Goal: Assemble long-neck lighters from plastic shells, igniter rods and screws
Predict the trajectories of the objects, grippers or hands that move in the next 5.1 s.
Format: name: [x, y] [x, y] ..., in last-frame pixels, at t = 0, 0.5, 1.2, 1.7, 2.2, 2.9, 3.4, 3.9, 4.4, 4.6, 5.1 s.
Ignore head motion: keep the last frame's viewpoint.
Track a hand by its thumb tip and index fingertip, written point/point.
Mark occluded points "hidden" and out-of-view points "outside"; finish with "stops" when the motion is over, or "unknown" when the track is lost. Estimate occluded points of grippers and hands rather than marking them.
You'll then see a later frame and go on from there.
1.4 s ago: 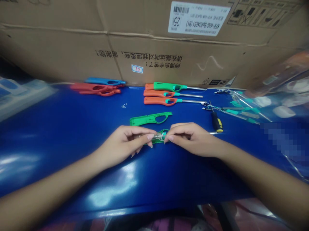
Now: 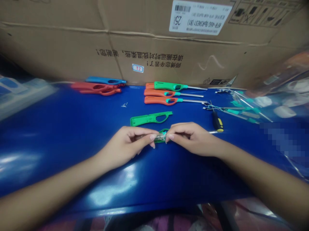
left hand: [159, 137]/[161, 136] [158, 137]/[163, 137] [157, 137]/[161, 134] [155, 138]/[159, 136] [150, 140]/[152, 139] [149, 138]/[152, 138] [150, 143]/[160, 137] [150, 143]/[164, 139] [150, 143]/[164, 140] [150, 143]/[161, 138] [149, 141]/[152, 139]
right hand: [167, 136]/[166, 143] [167, 137]/[166, 145] [166, 136]/[167, 138] [166, 136]/[166, 139] [168, 134]/[167, 137] [168, 149]/[156, 137] [175, 140]/[173, 136] [173, 139]/[170, 140] [175, 137]/[170, 140] [174, 137]/[170, 139] [175, 137]/[173, 140]

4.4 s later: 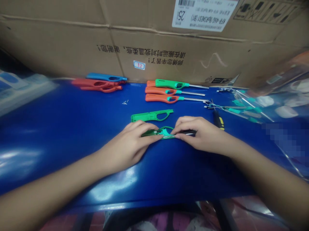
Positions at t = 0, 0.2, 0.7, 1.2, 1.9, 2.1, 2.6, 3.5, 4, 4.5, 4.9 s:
left hand: [151, 141]/[165, 138] [151, 140]/[162, 136] [150, 138]/[153, 137] [146, 138]/[150, 137] [147, 138]/[151, 137] [147, 138]/[150, 138] [147, 138]/[151, 138] [147, 139]/[152, 138] [145, 140]/[150, 136] [144, 136]/[150, 133] [141, 124]/[144, 119]
right hand: [176, 135]/[171, 138] [175, 135]/[171, 137] [176, 135]/[174, 138] [177, 133]/[176, 136] [177, 134]/[175, 137] [178, 134]/[176, 137] [178, 135]/[176, 138] [172, 147]/[160, 135] [178, 134]/[169, 130] [180, 125]/[171, 125] [184, 121]/[171, 114]

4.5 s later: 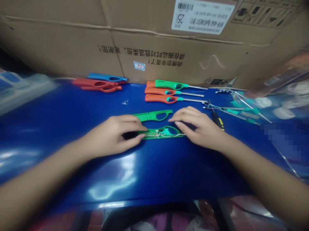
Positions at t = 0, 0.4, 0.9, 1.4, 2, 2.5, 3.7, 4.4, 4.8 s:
green cover shell half: [152, 116] [151, 116] [157, 120] [159, 131] [159, 132] stops
left hand: [143, 135]/[149, 132] [140, 124]/[143, 119] [142, 120]/[146, 121] [147, 134]/[152, 127] [146, 140]/[153, 131] [146, 140]/[153, 131] [148, 140]/[153, 132] [149, 140]/[153, 134] [151, 142]/[152, 138]
right hand: [178, 125]/[169, 125] [182, 121]/[170, 114] [172, 128]/[169, 109] [169, 138]/[169, 125] [169, 138]/[167, 128] [170, 139]/[168, 130] [170, 139]/[167, 129] [169, 139]/[167, 131] [171, 138]/[170, 134]

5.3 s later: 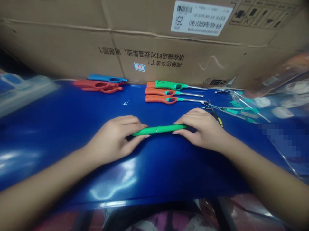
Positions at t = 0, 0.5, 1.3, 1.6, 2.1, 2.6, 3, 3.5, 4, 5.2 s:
green lighter body with metal neck: [159, 130] [160, 133] [159, 139] [158, 137] [156, 132] [147, 120] [153, 128] [153, 135] [153, 141] [159, 127]
green cover shell half: [158, 129] [159, 132] [158, 138] [157, 135] [155, 131] [146, 119] [152, 127] [152, 134] [152, 139] [157, 126]
left hand: [149, 137]/[151, 131] [154, 130]/[158, 129] [154, 147]/[159, 142] [151, 144]/[156, 139] [149, 139]/[154, 133] [142, 127]/[145, 120] [146, 134]/[151, 127] [152, 138]/[140, 152] [152, 146]/[149, 149] [146, 133]/[148, 123]
right hand: [174, 131]/[175, 128] [170, 134]/[165, 126] [169, 141]/[165, 136] [173, 135]/[169, 133] [175, 132]/[173, 130] [183, 120]/[179, 109] [179, 125]/[175, 124] [176, 137]/[173, 134] [175, 142]/[173, 141] [185, 124]/[185, 113]

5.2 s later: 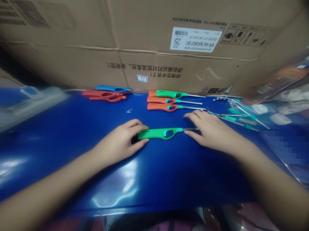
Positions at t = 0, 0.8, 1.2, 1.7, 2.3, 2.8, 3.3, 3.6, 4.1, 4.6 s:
green lighter body with metal neck: [161, 133] [161, 131] [162, 132] [162, 133] [165, 133] [161, 137] [165, 139] [169, 141] [170, 140] [171, 140]
green cover shell half: [159, 133] [159, 131] [160, 132] [160, 133] [163, 133] [159, 136] [163, 138] [167, 141] stops
black and yellow screwdriver: hidden [229, 104] [235, 92] [238, 91] [233, 91] [150, 110] [171, 102] [187, 114] [189, 118] [191, 118]
small silver screw: hidden hidden hidden hidden hidden [126, 111] [136, 116] [148, 133] [152, 140] [153, 142]
metal igniter rod with teal trigger: [233, 119] [216, 110] [226, 112] [235, 116] hidden hidden hidden hidden hidden hidden
left hand: [148, 139]/[150, 130] [146, 138]/[150, 131] [147, 140]/[151, 133] [148, 140]/[151, 133] [149, 141]/[153, 133] [149, 143]/[153, 134] [152, 147]/[156, 135] [158, 153]/[161, 138] [155, 144]/[156, 139] [155, 145]/[158, 143]
right hand: [186, 131]/[186, 120] [222, 105]/[224, 101] [226, 92]/[227, 97] [227, 93]/[232, 97] [223, 88]/[224, 92] [150, 114]/[146, 108] [172, 97]/[173, 100] [190, 105]/[189, 111] [192, 107]/[190, 115] [194, 108]/[192, 115]

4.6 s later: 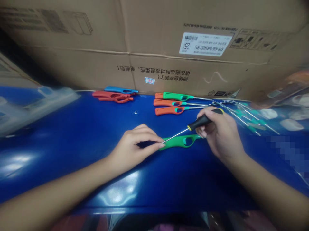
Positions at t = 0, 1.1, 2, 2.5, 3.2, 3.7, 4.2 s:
green lighter body with metal neck: [180, 141] [178, 142] [178, 145] stops
green cover shell half: [178, 141] [177, 142] [176, 145] stops
black and yellow screwdriver: [202, 121] [207, 123] [199, 131] [199, 132] [195, 132] [178, 129] [173, 126]
left hand: [164, 146]/[166, 144] [167, 154]/[170, 140] [166, 155]/[171, 144] [167, 156]/[172, 145] [167, 156]/[173, 145] [166, 157]/[172, 148] [165, 158]/[174, 147]
right hand: [204, 110]/[201, 117] [193, 131]/[212, 105] [186, 142]/[204, 116] [186, 143]/[204, 116] [184, 143]/[202, 119] [169, 137]/[161, 117] [184, 126]/[166, 103]

